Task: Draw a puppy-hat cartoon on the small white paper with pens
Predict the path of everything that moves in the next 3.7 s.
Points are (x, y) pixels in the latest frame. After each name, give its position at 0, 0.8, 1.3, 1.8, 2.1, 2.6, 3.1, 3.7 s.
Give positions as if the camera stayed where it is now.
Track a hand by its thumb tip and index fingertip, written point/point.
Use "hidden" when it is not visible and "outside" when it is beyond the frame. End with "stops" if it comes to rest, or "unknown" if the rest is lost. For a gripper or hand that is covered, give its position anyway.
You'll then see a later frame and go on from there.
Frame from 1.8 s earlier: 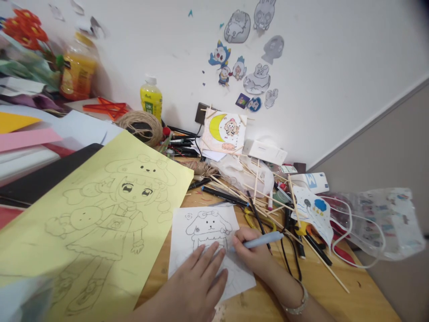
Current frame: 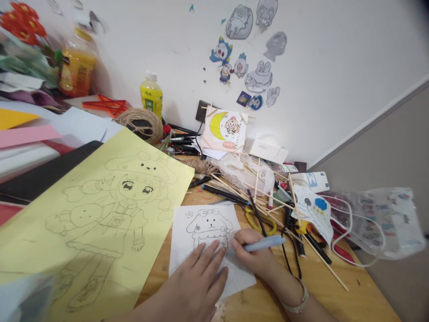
left hand: (216, 298)/(228, 270) (222, 303)/(228, 271) (222, 302)/(228, 270) (224, 302)/(228, 270) (223, 303)/(228, 270) (221, 303)/(228, 271) (222, 302)/(228, 271) (219, 301)/(228, 271)
right hand: (229, 239)/(243, 256) (233, 238)/(246, 252) (233, 239)/(245, 252) (229, 243)/(243, 257) (230, 241)/(243, 255) (231, 241)/(246, 254) (232, 237)/(248, 250) (234, 234)/(248, 248)

